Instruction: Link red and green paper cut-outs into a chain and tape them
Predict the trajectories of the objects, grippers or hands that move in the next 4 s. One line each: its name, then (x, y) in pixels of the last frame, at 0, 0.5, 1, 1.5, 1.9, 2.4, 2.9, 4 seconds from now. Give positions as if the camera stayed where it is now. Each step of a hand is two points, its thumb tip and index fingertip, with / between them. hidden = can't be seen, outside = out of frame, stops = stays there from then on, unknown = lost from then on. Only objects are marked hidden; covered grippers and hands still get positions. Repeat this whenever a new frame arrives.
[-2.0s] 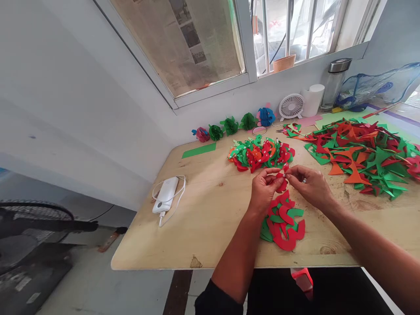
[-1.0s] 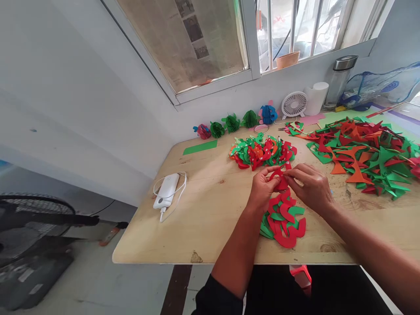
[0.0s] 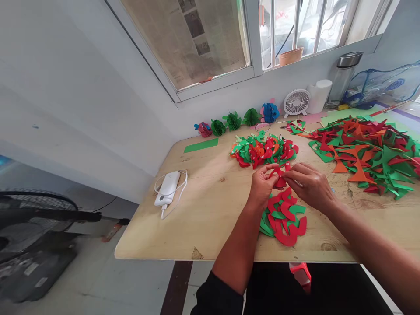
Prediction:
red paper cut-out: (281, 178) (282, 177) (282, 173) (288, 170) (289, 171) (291, 180) (295, 177) (265, 174)
left hand: (283, 175)/(280, 166) (285, 174)/(279, 165) (286, 172)/(279, 165) (290, 173)/(283, 163) (292, 175)/(286, 171) (296, 179)/(294, 183) (295, 177)/(295, 184) (269, 162)/(270, 169)
right hand: (285, 178)/(281, 179) (287, 178)/(280, 177) (290, 170)/(288, 175) (292, 166)/(292, 174) (297, 162)/(294, 173) (294, 165)/(293, 172) (301, 162)/(297, 167) (309, 156)/(303, 159)

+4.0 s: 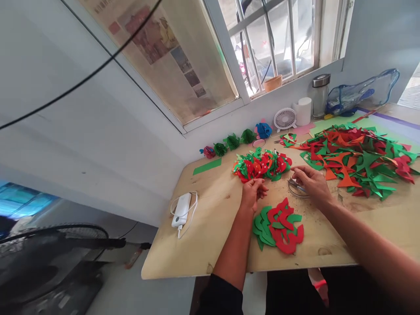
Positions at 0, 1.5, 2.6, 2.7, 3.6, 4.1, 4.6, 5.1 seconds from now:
left hand: (262, 177)/(265, 183) (281, 186)/(280, 187) (271, 180)/(273, 183) (270, 180)/(273, 184) (273, 185)/(277, 181) (275, 186)/(278, 183) (271, 182)/(277, 181) (269, 184)/(277, 180)
right hand: (293, 169)/(291, 171) (282, 180)/(280, 182) (276, 189)/(278, 194) (276, 188)/(280, 194) (276, 183)/(278, 192) stops

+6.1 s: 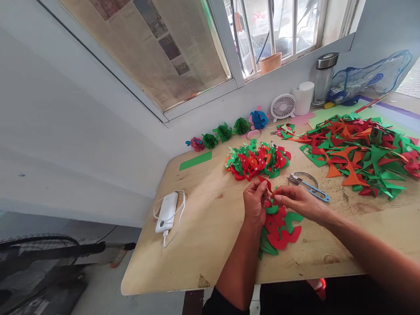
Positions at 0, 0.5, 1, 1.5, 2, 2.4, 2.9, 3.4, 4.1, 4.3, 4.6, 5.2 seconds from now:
red paper cut-out: (267, 187) (271, 194) (279, 197) (281, 198) stops
left hand: (267, 182)/(265, 189) (272, 183)/(270, 186) (280, 188)/(278, 191) (283, 189)/(280, 192) (283, 190)/(280, 192) (283, 190)/(280, 192) (284, 190)/(280, 193) (284, 190)/(281, 193) (283, 190)/(282, 193) (283, 192)/(284, 194) stops
right hand: (274, 196)/(272, 204) (274, 207)/(279, 216) (299, 175)/(296, 177) (298, 177)/(297, 177) (299, 178)/(298, 179) (299, 178)/(299, 180) (298, 177)/(300, 180) (298, 177)/(300, 180) (285, 180)/(287, 184) (282, 184)/(285, 186) (283, 186)/(284, 188) (284, 187)/(285, 190)

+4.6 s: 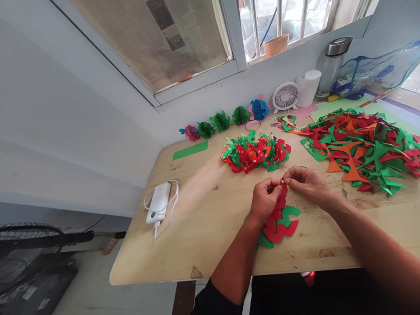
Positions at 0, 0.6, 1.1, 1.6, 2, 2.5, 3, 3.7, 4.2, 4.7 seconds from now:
right hand: (284, 180)/(284, 183) (284, 181)/(285, 184) (285, 182)/(286, 184) (286, 179)/(287, 184) (283, 181)/(284, 187) (284, 185)/(285, 189) (286, 184)/(283, 188) (284, 181)/(285, 186) (299, 170)/(296, 169) (296, 171)/(295, 172)

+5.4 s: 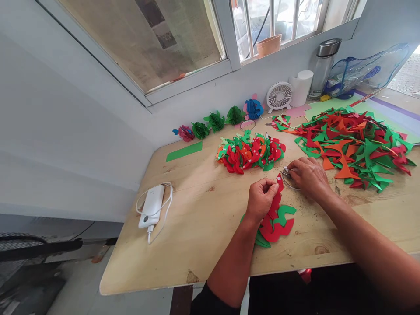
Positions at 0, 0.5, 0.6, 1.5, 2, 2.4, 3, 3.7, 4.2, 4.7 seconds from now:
right hand: (291, 171)/(289, 171) (290, 170)/(291, 173) (290, 169)/(291, 172) (283, 171)/(284, 174) (276, 180)/(276, 183) (281, 175)/(282, 179) (277, 180)/(279, 184) (278, 180)/(280, 184) (278, 182)/(279, 185) (278, 183)/(279, 186)

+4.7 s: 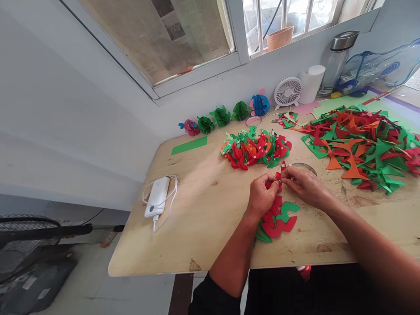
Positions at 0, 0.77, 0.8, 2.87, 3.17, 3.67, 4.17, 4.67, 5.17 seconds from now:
red paper cut-out: (280, 179) (280, 179) (280, 179) (285, 172) (279, 171) stops
right hand: (283, 181)/(283, 183) (282, 181)/(283, 185) (282, 181)/(283, 184) (284, 175)/(288, 183) (295, 163)/(294, 169) (293, 166)/(291, 166) (293, 167)/(289, 166) (292, 167)/(290, 167) (295, 165)/(294, 167)

